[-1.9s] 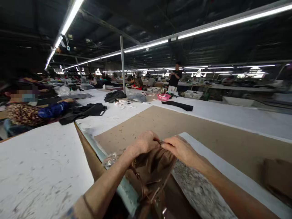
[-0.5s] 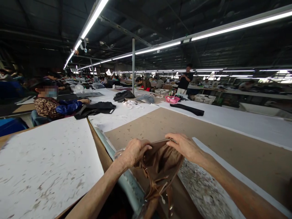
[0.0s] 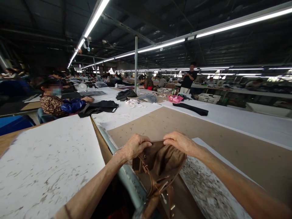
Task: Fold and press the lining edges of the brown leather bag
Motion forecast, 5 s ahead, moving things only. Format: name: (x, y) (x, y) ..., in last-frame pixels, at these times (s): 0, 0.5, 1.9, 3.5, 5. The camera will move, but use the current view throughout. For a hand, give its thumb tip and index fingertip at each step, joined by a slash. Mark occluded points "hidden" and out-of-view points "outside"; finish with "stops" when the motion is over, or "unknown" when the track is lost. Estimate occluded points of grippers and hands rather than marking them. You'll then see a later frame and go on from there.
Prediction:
brown leather bag: (159, 172) (159, 174) (158, 181) (158, 189) (152, 192)
left hand: (151, 144)/(151, 148) (149, 146)/(149, 147) (142, 144)/(142, 146) (130, 156)/(137, 151) (135, 159)/(141, 159)
right hand: (165, 142)/(169, 147) (152, 141)/(158, 147) (144, 153)/(146, 151) (178, 172)/(178, 161) (173, 158)/(170, 159)

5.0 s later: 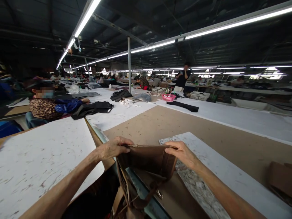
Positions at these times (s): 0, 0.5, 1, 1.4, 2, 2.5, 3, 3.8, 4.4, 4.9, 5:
brown leather bag: (147, 179) (149, 179) (149, 178) (149, 177) (153, 179) (154, 180) (154, 178) (156, 174) (149, 178) (152, 177) (152, 176)
left hand: (131, 152)/(137, 153) (133, 150)/(139, 151) (133, 148)/(135, 151) (133, 149)/(135, 151) (137, 147)/(137, 150) (137, 148)/(135, 153) (138, 145)/(139, 147) (142, 167)/(136, 138) (129, 161)/(131, 155) (133, 157)/(134, 154) (134, 155)/(135, 152)
right hand: (165, 149)/(162, 151) (158, 144)/(158, 145) (141, 144)/(144, 146) (137, 143)/(143, 146) (145, 144)/(149, 147) (170, 148)/(178, 154) (175, 155)/(178, 163) (156, 145)/(153, 141) (145, 144)/(144, 146) (150, 143)/(151, 146) (150, 142)/(152, 145)

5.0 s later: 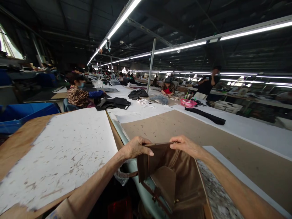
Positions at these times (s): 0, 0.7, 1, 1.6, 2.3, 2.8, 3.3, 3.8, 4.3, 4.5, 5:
brown leather bag: (171, 181) (172, 174) (174, 175) (172, 174) (173, 174) (173, 177) (174, 177) (172, 175) stops
left hand: (154, 155)/(154, 152) (154, 142)/(157, 134) (158, 142)/(162, 139) (161, 141)/(163, 139) (162, 141)/(163, 142) (165, 153)/(166, 152) (159, 143)/(165, 140) (160, 141)/(160, 142) (159, 141)/(158, 143) stops
right hand: (171, 146)/(171, 149) (182, 148)/(184, 154) (182, 149)/(188, 156) (183, 150)/(189, 155) (183, 149)/(188, 155) (183, 150)/(190, 155) (183, 149)/(185, 154) (183, 147)/(190, 154) (183, 148)/(186, 155) (182, 148)/(187, 155) (176, 145)/(186, 149)

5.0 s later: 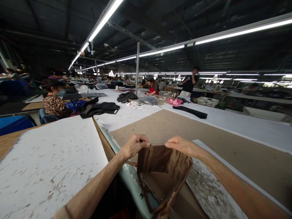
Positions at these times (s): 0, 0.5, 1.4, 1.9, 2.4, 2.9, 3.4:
brown leather bag: (163, 180) (161, 178) (163, 180) (163, 182) (164, 179) (167, 181) (177, 191)
left hand: (150, 145)/(148, 147) (149, 144)/(148, 147) (151, 146)/(151, 149) (147, 145)/(144, 148) (145, 152)/(143, 157) (153, 152)/(149, 155) (152, 152)/(150, 162)
right hand: (166, 145)/(175, 148) (151, 146)/(159, 150) (169, 146)/(178, 151) (170, 145)/(180, 150) (164, 140)/(171, 145) (162, 142)/(160, 140) (179, 152)/(178, 152)

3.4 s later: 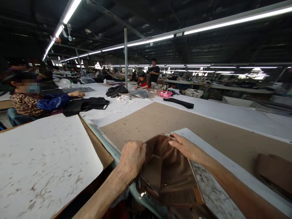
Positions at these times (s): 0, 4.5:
left hand: (143, 144)/(142, 155) (146, 188)/(150, 180)
right hand: (169, 141)/(168, 141) outside

